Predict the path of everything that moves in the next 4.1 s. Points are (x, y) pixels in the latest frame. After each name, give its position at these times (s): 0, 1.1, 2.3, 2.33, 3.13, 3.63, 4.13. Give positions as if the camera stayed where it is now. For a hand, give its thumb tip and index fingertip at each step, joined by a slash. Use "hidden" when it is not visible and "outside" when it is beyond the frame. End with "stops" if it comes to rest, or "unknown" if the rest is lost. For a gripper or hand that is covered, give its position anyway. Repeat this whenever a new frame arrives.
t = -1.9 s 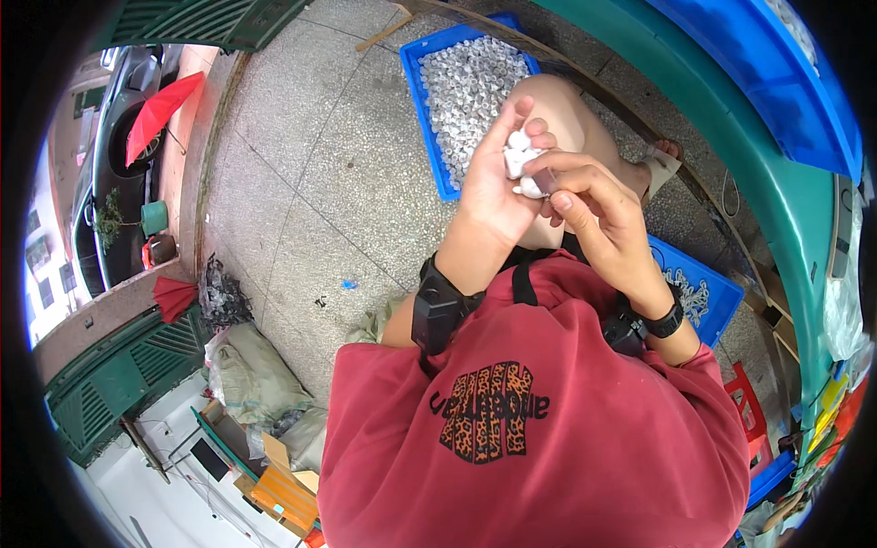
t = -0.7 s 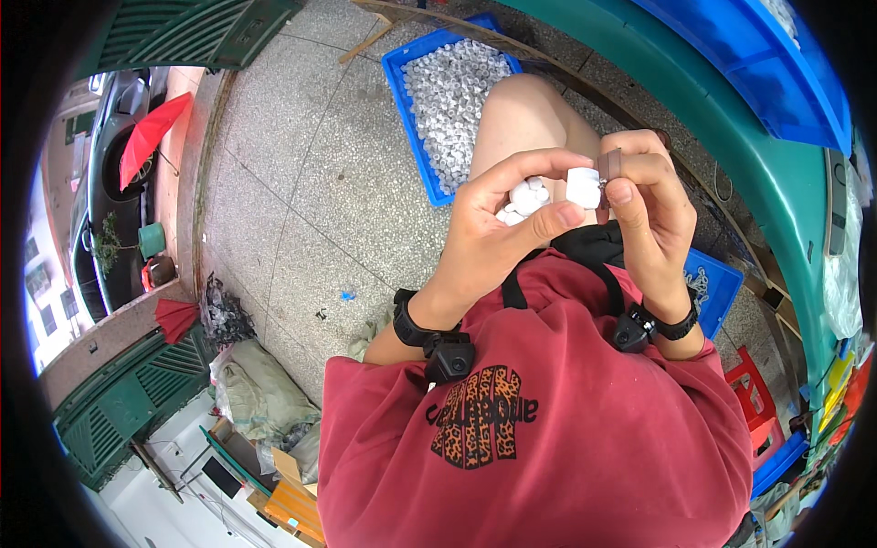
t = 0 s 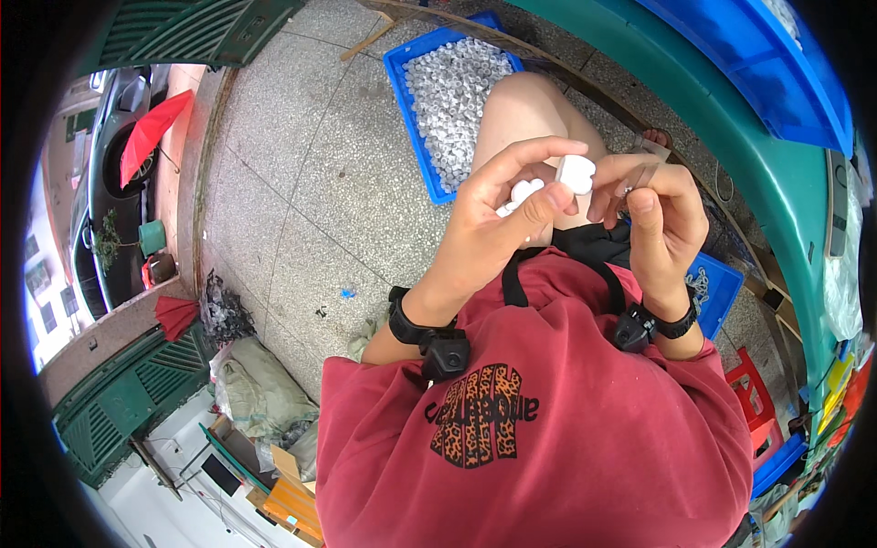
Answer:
small metal blade: (636, 179) (597, 172) (602, 156) (606, 153) (598, 162) (603, 165) (593, 170)
small white plastic part: (575, 174) (564, 182) (503, 144) (475, 123) hidden hidden hidden
small white plastic part: (526, 190) (521, 191) hidden hidden (552, 167) (577, 187) (573, 189)
left hand: (568, 194)/(575, 149) (563, 205)/(568, 157) (536, 186)/(531, 139) (492, 156)/(498, 118) (544, 157)/(566, 133) (581, 216)/(575, 164) (574, 217)/(571, 162)
right hand: (636, 197)/(621, 183) (600, 191)/(594, 192) (599, 181)/(591, 178) (600, 180)/(592, 177) (599, 175)/(594, 172) (602, 186)/(596, 184) (596, 186)/(594, 184)

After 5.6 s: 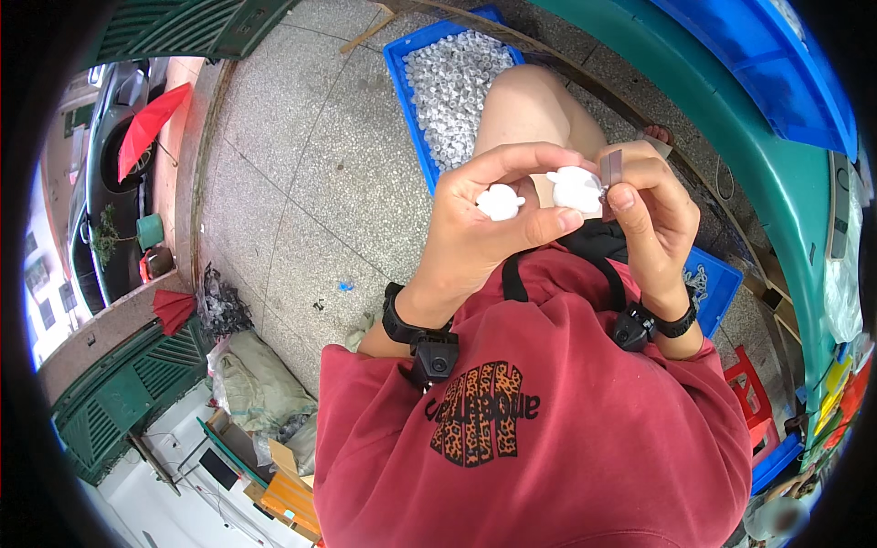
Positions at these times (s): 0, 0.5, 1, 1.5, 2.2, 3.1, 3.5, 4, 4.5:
small metal blade: (611, 170) (609, 170) (620, 154) (600, 144) (639, 143) (598, 163) (585, 164) (622, 183) (624, 159)
small white plastic part: (575, 189) (576, 186) (434, 82) hidden hidden hidden hidden hidden hidden
small white plastic part: (499, 203) (498, 200) (388, 137) (536, 139) (568, 173) (574, 186) stops
small white plastic part: hidden hidden hidden (503, 168) (501, 191) (502, 197) (493, 193) (500, 197) (508, 200)
left hand: (568, 223)/(560, 163) (576, 212)/(570, 157) (440, 106)/(416, 74) (554, 159)/(550, 109) (575, 203)/(567, 156) (573, 195)/(573, 162) (570, 198)/(563, 159) (565, 172)/(585, 153) (574, 199)/(575, 151)
right hand: (612, 190)/(604, 187) (608, 185)/(602, 183) (619, 177)/(606, 175) (601, 169)/(588, 165) (644, 164)/(622, 169) (595, 181)/(593, 180) (592, 182)/(590, 178) (615, 194)/(613, 183) (623, 189)/(620, 183)

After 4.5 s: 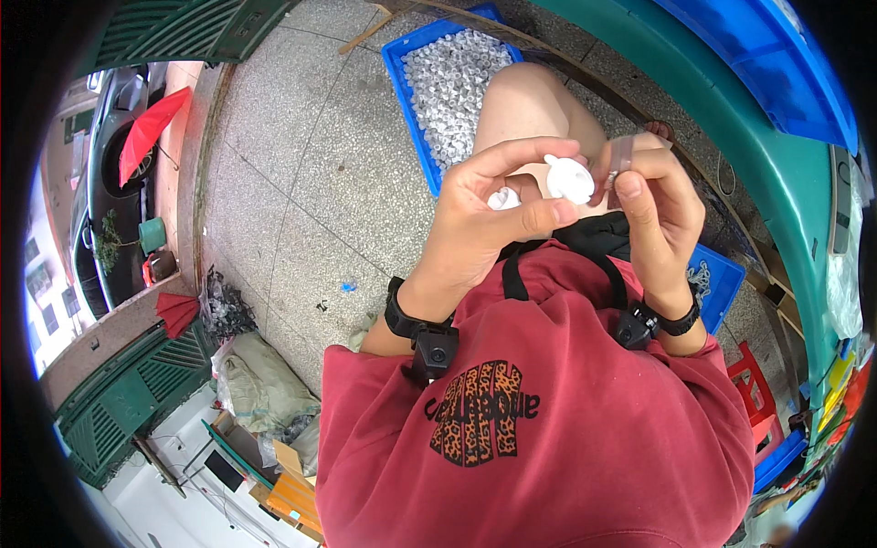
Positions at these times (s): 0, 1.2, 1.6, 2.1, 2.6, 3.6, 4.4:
small metal blade: (621, 156) (610, 151) (598, 159) (619, 155) (578, 162) (653, 182) (608, 173)
small white plastic part: (569, 181) (433, 92) hidden hidden hidden hidden hidden
small white plastic part: (504, 200) (397, 153) (540, 160) (554, 189) (553, 197) (569, 190) (575, 198)
left hand: (570, 198)/(572, 149) (417, 128)/(374, 79) (548, 178)/(556, 120) (572, 218)/(564, 169) (571, 229)/(559, 174) (557, 216)/(557, 158) (570, 235)/(564, 170)
right hand: (620, 187)/(617, 181) (609, 179)/(597, 178) (602, 185)/(583, 177) (623, 178)/(605, 177) (588, 187)/(581, 191) (632, 207)/(616, 200) (601, 193)/(596, 186)

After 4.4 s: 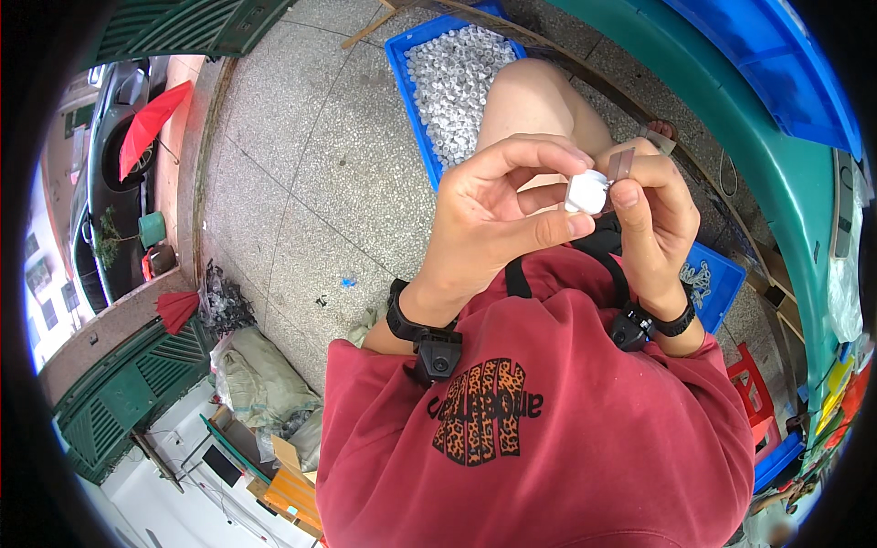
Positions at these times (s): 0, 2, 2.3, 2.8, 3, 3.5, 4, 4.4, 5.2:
small metal blade: (619, 167) (676, 147) (663, 143) (647, 142) (653, 143) (768, 168) (655, 138) (667, 134) (632, 137)
handful of white plastic parts: hidden (778, 40) hidden hidden hidden (750, 38) (560, 179) (562, 189) (535, 178)
small white plastic part: hidden hidden hidden hidden hidden hidden (603, 169) (600, 153) (586, 170)
left hand: (581, 228)/(576, 164) (780, 59)/(776, 56) unknown
right hand: (612, 187)/(607, 180) (683, 169)/(668, 174) (672, 165)/(656, 171) (657, 163)/(643, 170) (661, 161)/(650, 174) (770, 180)/(753, 178) (667, 155)/(646, 159) (676, 155)/(651, 155) (633, 161)/(623, 161)

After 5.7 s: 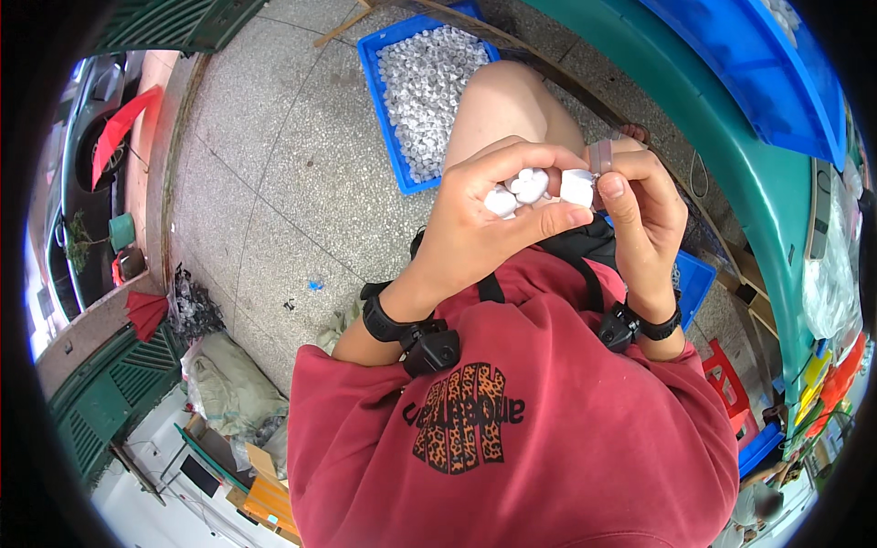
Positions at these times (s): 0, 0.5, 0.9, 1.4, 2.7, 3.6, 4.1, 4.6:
small metal blade: (600, 159) (641, 175) (649, 216) (631, 172) (645, 193) (582, 164) (541, 237) hidden
handful of white plastic parts: (517, 192) (514, 188) (525, 204) (514, 198) (494, 189) (519, 167) (517, 178) (511, 152)
small white plastic part: (577, 188) (576, 184) (580, 183) (577, 194) (558, 176) hidden hidden hidden
left hand: (586, 220)/(578, 172) (574, 211)/(569, 164) (584, 202)/(577, 195) (573, 219)/(582, 171) (552, 202)/(556, 150) (492, 110)/(532, 117) (495, 105)/(523, 123) (472, 100)/(508, 122)
right hand: (604, 179)/(596, 177) (637, 191)/(624, 182) (635, 219)/(634, 201) (629, 196)/(615, 190) (635, 209)/(621, 198) (594, 184)/(570, 181) (545, 247)/(552, 235) (539, 220)/(540, 216)

